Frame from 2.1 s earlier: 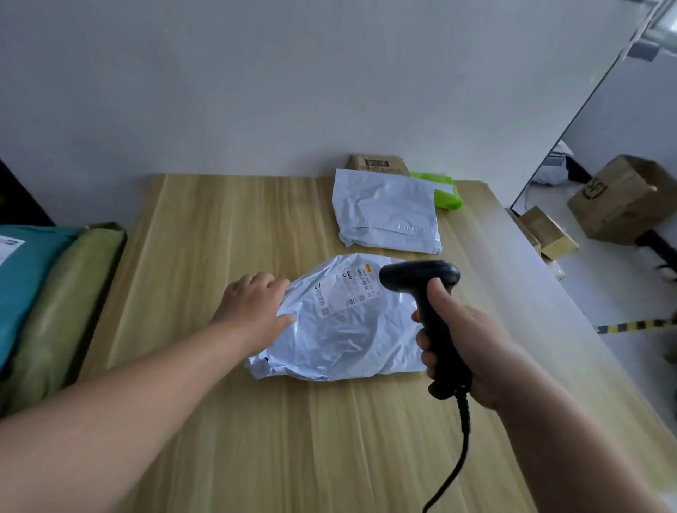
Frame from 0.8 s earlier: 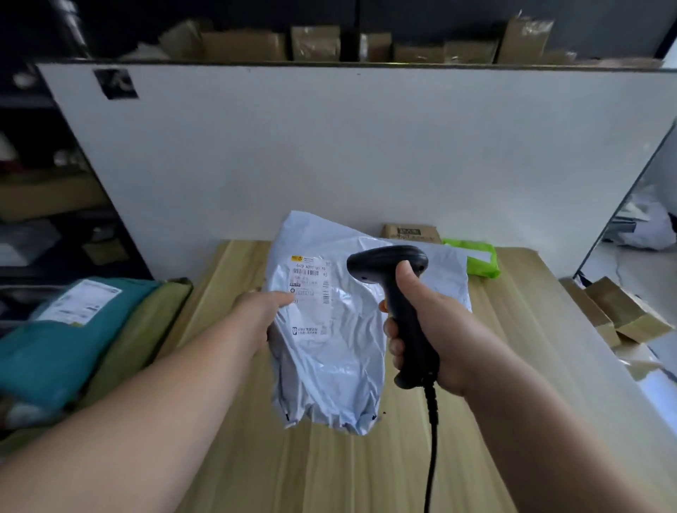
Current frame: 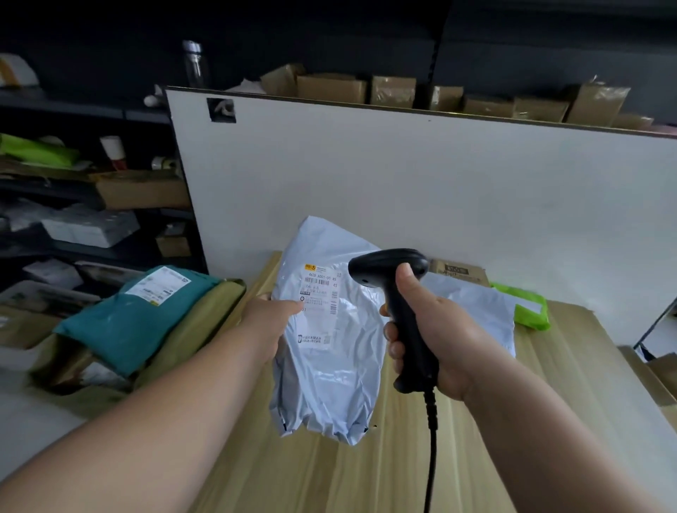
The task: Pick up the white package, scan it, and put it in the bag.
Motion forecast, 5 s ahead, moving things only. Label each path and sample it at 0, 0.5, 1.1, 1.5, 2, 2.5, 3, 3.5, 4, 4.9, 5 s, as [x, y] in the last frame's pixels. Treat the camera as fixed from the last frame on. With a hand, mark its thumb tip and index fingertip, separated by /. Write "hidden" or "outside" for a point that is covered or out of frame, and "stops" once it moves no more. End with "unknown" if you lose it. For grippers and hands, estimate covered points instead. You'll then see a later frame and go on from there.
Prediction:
black barcode scanner: [405, 307] [228, 284] [158, 287] [168, 298] [179, 298] [182, 308] [240, 324] [511, 353] [559, 371] [554, 374] [550, 375]
large crumpled white package: [329, 330] [168, 307] [112, 303] [105, 304] [132, 320] [137, 324] [138, 298] stops
flat white package: [478, 310] [478, 310] [478, 310] [478, 310] [478, 310] [478, 310] [478, 310] [478, 310] [478, 310] [449, 324] [437, 320]
left hand: [305, 306]/[297, 301] [152, 276]/[149, 276] [106, 284]/[86, 269] [141, 327]/[165, 279] [147, 357]/[180, 312] [160, 356]/[187, 314] [189, 313]/[208, 288] [387, 337]/[395, 308] [460, 355]/[469, 323] [440, 319]/[444, 320] [427, 313]/[433, 313]
right hand: [396, 263]/[380, 313] [215, 245]/[217, 292] [150, 254]/[156, 296] [160, 268]/[165, 307] [169, 271]/[182, 311] [174, 283]/[184, 321] [220, 291]/[247, 336] [499, 317]/[491, 356] [557, 345]/[540, 371] [562, 349]/[526, 377] [561, 348]/[522, 378]

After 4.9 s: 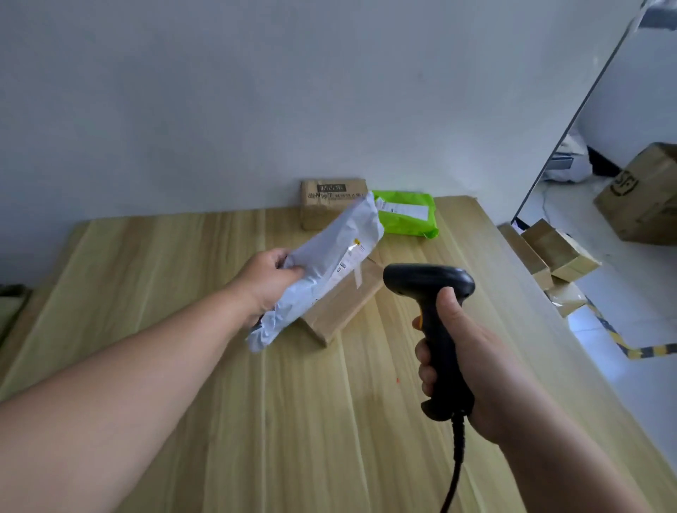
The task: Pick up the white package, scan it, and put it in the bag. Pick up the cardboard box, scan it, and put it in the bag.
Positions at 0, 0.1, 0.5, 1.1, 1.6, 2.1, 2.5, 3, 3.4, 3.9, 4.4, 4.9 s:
black barcode scanner: [437, 326] [430, 341] [300, 463] [274, 424] [256, 411] [25, 416] outside outside outside [75, 463] [470, 352] [461, 349]
flat white package: [319, 270] [296, 275] [230, 455] [241, 442] [227, 451] outside outside outside outside stops
left hand: [302, 271]/[306, 271] [275, 273]/[280, 273] [180, 407]/[186, 435] [193, 417]/[188, 406] [184, 419]/[186, 410] outside outside outside outside [20, 396]/[21, 325] [346, 326]/[306, 307] [366, 347]/[309, 326]
right hand: [442, 296]/[408, 329] [438, 309]/[400, 342] [272, 424]/[285, 452] [269, 364]/[257, 437] [241, 354]/[242, 418] outside/[12, 432] outside outside outside [41, 392]/[80, 463] [468, 306]/[448, 358] [463, 311]/[438, 353]

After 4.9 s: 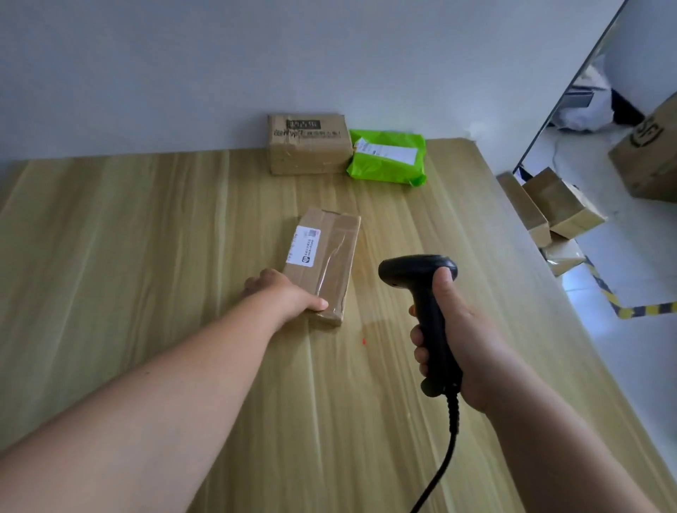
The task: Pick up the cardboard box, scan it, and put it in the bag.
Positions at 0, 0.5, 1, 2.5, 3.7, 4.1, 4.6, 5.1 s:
black barcode scanner: [429, 312] [392, 336] [336, 349] outside outside outside [271, 206] [413, 141]
flat cardboard box: [322, 264] [354, 297] [264, 300] [17, 241] outside outside stops
left hand: [330, 306]/[271, 282] [342, 337]/[293, 309] [177, 328]/[189, 314] outside outside outside [145, 213]/[104, 142] [285, 122]/[249, 122]
right hand: [435, 268]/[405, 315] [406, 302]/[380, 324] [350, 306]/[315, 339] outside outside outside [234, 130]/[263, 220] [413, 86]/[393, 153]

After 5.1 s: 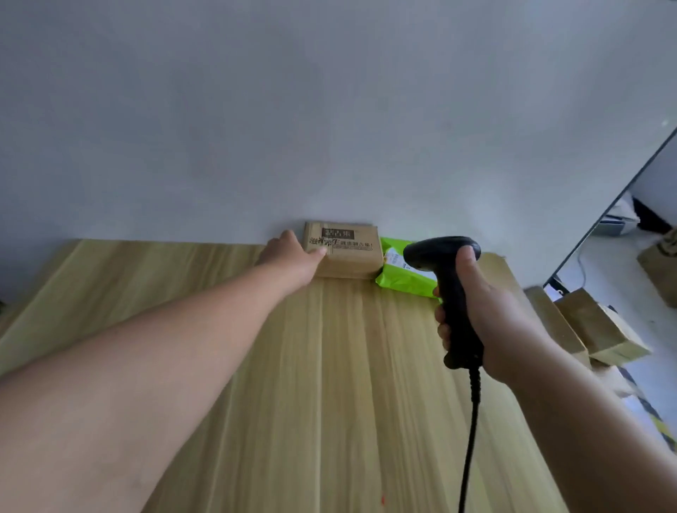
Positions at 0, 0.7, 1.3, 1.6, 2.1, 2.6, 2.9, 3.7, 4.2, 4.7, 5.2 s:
black barcode scanner: [453, 293] [421, 301] [421, 313] [435, 321] [413, 352] [272, 408] outside hidden hidden hidden outside
thick printed cardboard box: [343, 250] [344, 259] [357, 296] [362, 325] [345, 361] [198, 342] outside outside outside outside outside
left hand: [322, 244]/[288, 237] [321, 270]/[285, 252] [338, 301]/[325, 275] [340, 316]/[326, 302] [317, 350]/[317, 355] [125, 412]/[136, 406] outside outside outside outside outside
right hand: [457, 244]/[430, 298] [435, 271]/[400, 304] [435, 276]/[402, 315] [446, 290]/[420, 318] [428, 318]/[399, 339] [265, 349]/[253, 393] unknown

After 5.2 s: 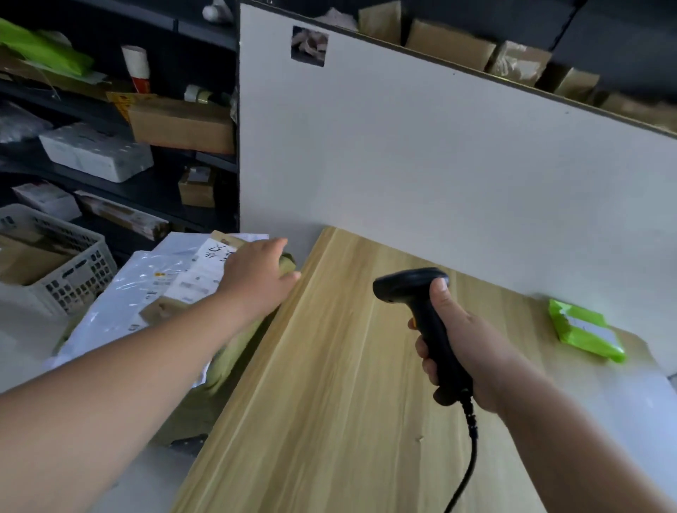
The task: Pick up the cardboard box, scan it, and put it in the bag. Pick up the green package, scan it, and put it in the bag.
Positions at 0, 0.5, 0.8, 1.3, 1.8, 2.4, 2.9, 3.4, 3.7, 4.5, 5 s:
black barcode scanner: [429, 324] outside outside outside [674, 392] outside outside outside outside outside outside
green package: [587, 329] [587, 329] [587, 329] [588, 329] [582, 342] [572, 374] [552, 427] [564, 462] [519, 486] outside outside
left hand: [297, 268]/[283, 240] [518, 334]/[505, 294] [596, 347]/[575, 310] [592, 322]/[557, 325] [565, 335]/[565, 329] [556, 334]/[568, 338] [525, 368]/[540, 380] [530, 399]/[550, 420] [474, 439]/[485, 450] [415, 479]/[436, 503] [172, 471]/[169, 510]
right hand: [434, 278]/[406, 330] outside/[646, 406] outside outside outside/[653, 385] outside outside outside outside outside outside/[407, 475]

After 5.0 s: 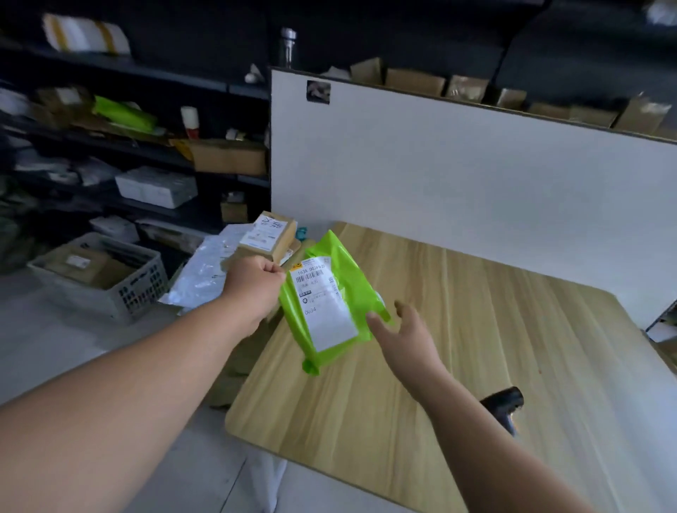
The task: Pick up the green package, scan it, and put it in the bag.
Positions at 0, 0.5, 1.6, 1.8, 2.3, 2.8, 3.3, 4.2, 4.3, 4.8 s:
flat cardboard box: [293, 252] [293, 252] [293, 252] [293, 252] [293, 252] [293, 252] [293, 252] [293, 252] [293, 252] [257, 244]
thick printed cardboard box: [264, 239] [264, 239] [264, 239] [264, 239] [264, 239] [264, 239] [264, 239] [226, 229] stops
green package: [329, 303] [205, 296] [218, 236] [221, 241] [215, 245] [226, 256] [196, 221] stops
olive green woven bag: [238, 365] [238, 365] [220, 345] [219, 361] [223, 364] [226, 352] [224, 351] [219, 355] [218, 352] [209, 357]
left hand: [280, 273]/[283, 277] [165, 257]/[165, 257] [195, 244]/[195, 242] [199, 256]/[199, 252] [207, 242]/[199, 247] [207, 224]/[195, 230] [212, 221]/[202, 230] [228, 215]/[216, 219] [227, 215]/[215, 220] [239, 219]/[240, 222]
right hand: [367, 312]/[396, 300] [230, 294]/[237, 281] [223, 233]/[232, 225] [224, 241]/[243, 219] [192, 243]/[218, 235] [211, 255]/[230, 245] [213, 201]/[238, 186] [216, 240]/[239, 223] [219, 240]/[240, 225] [234, 223]/[271, 227]

